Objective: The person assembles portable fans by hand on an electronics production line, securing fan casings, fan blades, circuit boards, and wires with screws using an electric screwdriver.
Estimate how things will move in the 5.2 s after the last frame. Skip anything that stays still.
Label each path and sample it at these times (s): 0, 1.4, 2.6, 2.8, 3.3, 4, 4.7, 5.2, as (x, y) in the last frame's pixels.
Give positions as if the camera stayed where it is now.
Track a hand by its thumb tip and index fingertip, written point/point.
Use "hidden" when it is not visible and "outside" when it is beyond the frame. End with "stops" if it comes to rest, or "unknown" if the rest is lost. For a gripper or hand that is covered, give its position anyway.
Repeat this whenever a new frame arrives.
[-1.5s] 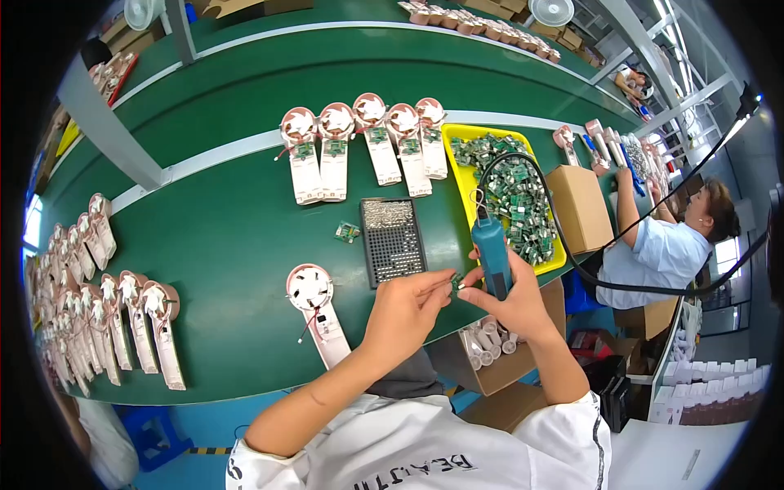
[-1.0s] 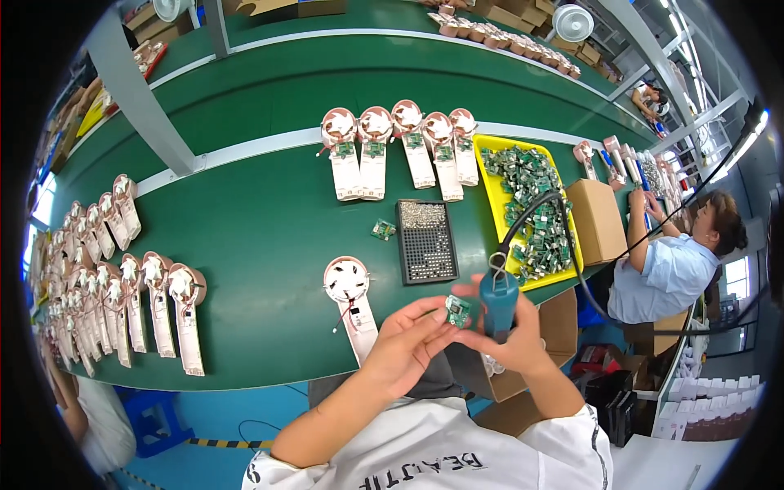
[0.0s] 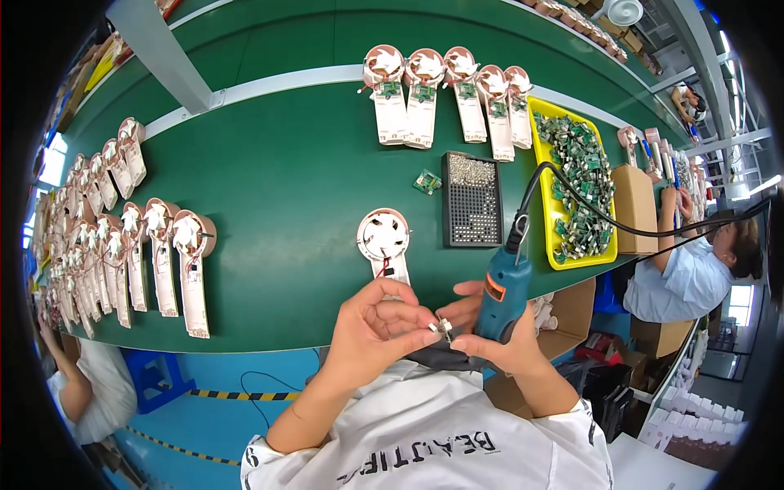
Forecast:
teal electric screwdriver: (502, 298) (444, 255) (543, 265) (535, 303) (502, 312) (496, 324) (549, 293) (508, 322)
small green circuit board: (443, 327) (395, 284) (396, 282) stops
left hand: (429, 333)/(414, 300) (378, 284)/(376, 274) (390, 299)/(385, 277) (392, 297)/(389, 272) stops
right hand: (453, 344)/(456, 287) (408, 286)/(427, 266) (547, 274)/(519, 220) (584, 394)/(616, 263) (533, 416)/(571, 278) (522, 435)/(568, 298) (606, 347)/(596, 229) (550, 424)/(574, 281)

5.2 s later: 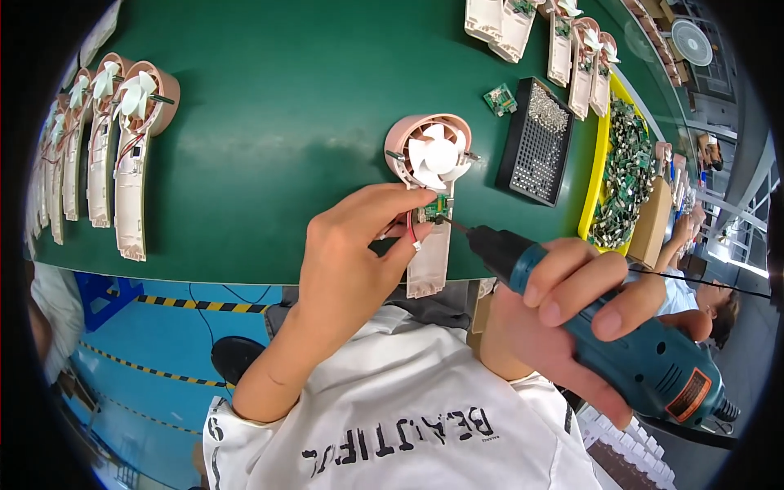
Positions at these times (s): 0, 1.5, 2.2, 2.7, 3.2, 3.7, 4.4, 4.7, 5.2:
teal electric screwdriver: (600, 325) (492, 247) (608, 339) (608, 328) (605, 327) (608, 332) (644, 309) (646, 316) (633, 291)
small green circuit board: (434, 208) (440, 242) (443, 224) stops
pink fan casing with white blades: (429, 198) (438, 227) (438, 214) stops
left hand: (421, 226)/(426, 193) (427, 256)/(431, 220) (425, 219)/(428, 206) (425, 220)/(427, 207) (428, 219)/(428, 206) (426, 217)/(427, 203) (415, 223)/(424, 202) (423, 238)/(433, 208) (416, 243)/(430, 212)
right hand: (606, 445)/(705, 318) (453, 266)/(460, 212) (603, 447)/(702, 327) (621, 430)/(701, 303) (620, 433)/(702, 307) (605, 442)/(707, 311) (681, 371)/(706, 250) (667, 419)/(725, 292) (673, 390)/(712, 251)

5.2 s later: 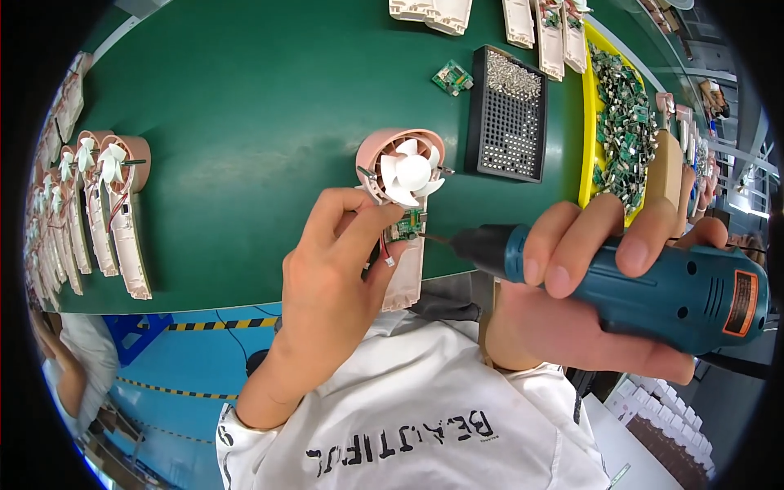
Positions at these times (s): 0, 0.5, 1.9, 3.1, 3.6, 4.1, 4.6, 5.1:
teal electric screwdriver: (625, 279) (624, 247) (641, 254) (627, 281) (608, 237) (610, 328) (580, 350) (575, 349)
left hand: (390, 246)/(393, 214) (390, 246)/(395, 216) (410, 263)/(412, 247) (414, 270)/(404, 255) (420, 277)/(407, 253) (390, 244)/(399, 210) (394, 244)/(403, 209) (389, 236)/(402, 207)
right hand: (679, 400)/(725, 218) (700, 363)/(712, 156) (721, 342)/(722, 180) (693, 370)/(734, 220) (696, 278)/(684, 180) (638, 441)/(717, 324) (593, 459)/(696, 349) (592, 457)/(699, 348)

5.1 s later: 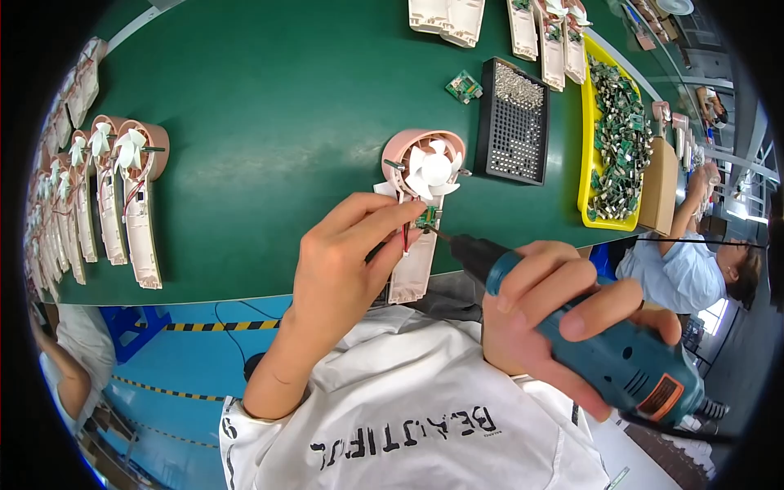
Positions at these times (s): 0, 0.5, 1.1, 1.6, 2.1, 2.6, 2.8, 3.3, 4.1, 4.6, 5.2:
teal electric screwdriver: (582, 328) (484, 241) (543, 200) (624, 316) (598, 323) (588, 329) (583, 337) (624, 319) (475, 235) (475, 229) (473, 217)
small green circuit board: (425, 218) (423, 226) (411, 191) (431, 218) (431, 219) (435, 219) (434, 217) (430, 219) (422, 223) (424, 222) (425, 229)
pink fan casing with white blades: (418, 212) (420, 214) (407, 181) (429, 207) (428, 209) (430, 210) (426, 209) (427, 209) (420, 213) stops
left hand: (404, 232)/(419, 204) (401, 228)/(403, 206) (389, 202)/(392, 177) (416, 237)/(427, 201) (415, 240)/(426, 206) (421, 238)/(429, 203) (420, 237)/(428, 203) (425, 233)/(430, 202) (398, 216)/(392, 212) (402, 215)/(393, 216) (405, 228)/(392, 227)
right hand: (603, 432)/(694, 318) (447, 246)/(465, 200) (559, 206)/(542, 155) (621, 414)/(708, 286) (594, 419)/(687, 293) (580, 428)/(687, 307) (564, 437)/(686, 319) (654, 363)/(672, 239) (437, 249)/(449, 199) (437, 243)/(451, 195) (430, 227)/(449, 202)

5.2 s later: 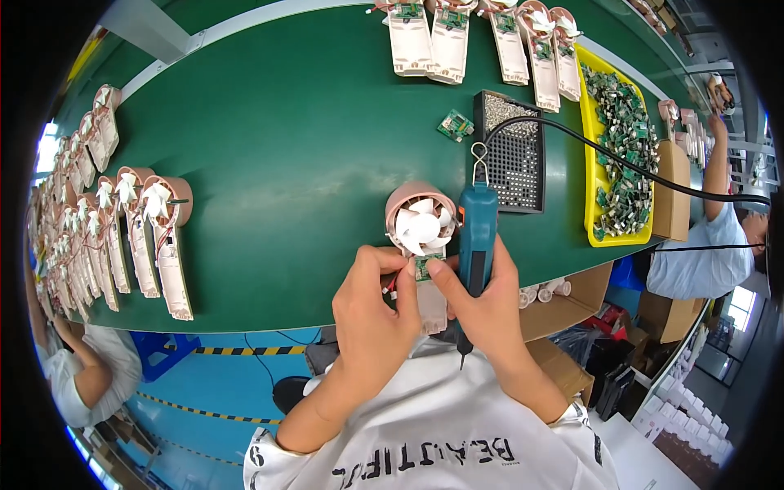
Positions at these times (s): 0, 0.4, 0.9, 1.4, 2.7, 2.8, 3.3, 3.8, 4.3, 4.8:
teal electric screwdriver: (475, 251) (478, 253) (479, 251) (484, 251) (480, 264) (482, 265) (614, 304) (577, 354) (568, 357) (562, 283)
small green circuit board: (429, 266) (427, 275) (430, 274) (434, 274) (435, 266) (435, 267) (439, 262) stops
left hand: (410, 266)/(397, 266) (407, 273)/(392, 271) (410, 276)/(393, 275) (413, 277)/(398, 272) (417, 277)/(418, 251) (419, 279)/(419, 251) stops
right hand: (433, 264)/(453, 237) (429, 271)/(456, 243) (430, 274)/(458, 241) (434, 273)/(459, 240) (441, 288)/(452, 250) (440, 287)/(453, 250) (643, 358)/(651, 253) (636, 436)/(619, 376) (640, 429)/(597, 380) (560, 300)/(577, 228)

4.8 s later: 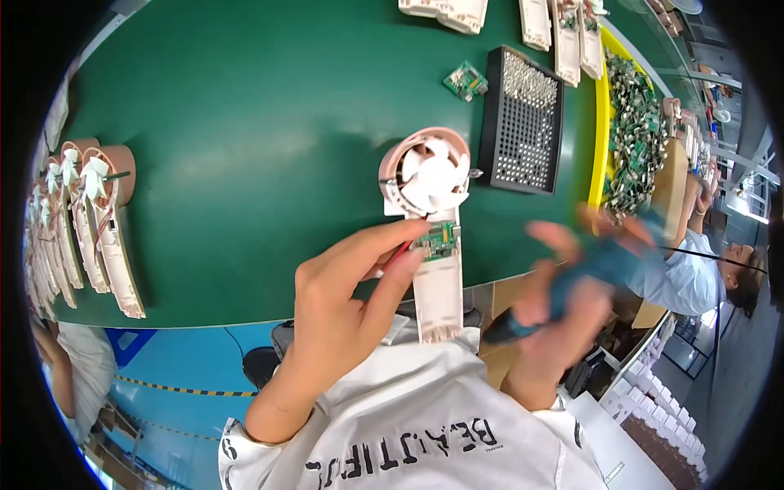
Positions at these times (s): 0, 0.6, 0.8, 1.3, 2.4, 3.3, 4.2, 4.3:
teal electric screwdriver: (578, 282) (494, 249) (494, 249) (493, 256) (493, 229) (577, 360) (575, 368) (574, 373)
small green circuit board: (436, 240) (435, 244) (431, 246) (428, 262) (402, 234) (415, 232) stops
pink fan casing with white blades: (431, 227) (430, 231) (428, 231) (423, 246) (398, 222) (406, 218) stops
left hand: (413, 258)/(417, 226) (405, 244)/(408, 225) (404, 246)/(407, 227) (396, 260)/(398, 239) (395, 252)/(393, 220) (402, 259)/(398, 219) stops
right hand: (576, 303)/(597, 220) (452, 267)/(464, 215) (451, 268)/(461, 215) (447, 282)/(452, 222) (489, 235)/(488, 183) (645, 429)/(592, 407) (608, 480)/(689, 437) (612, 478)/(681, 446)

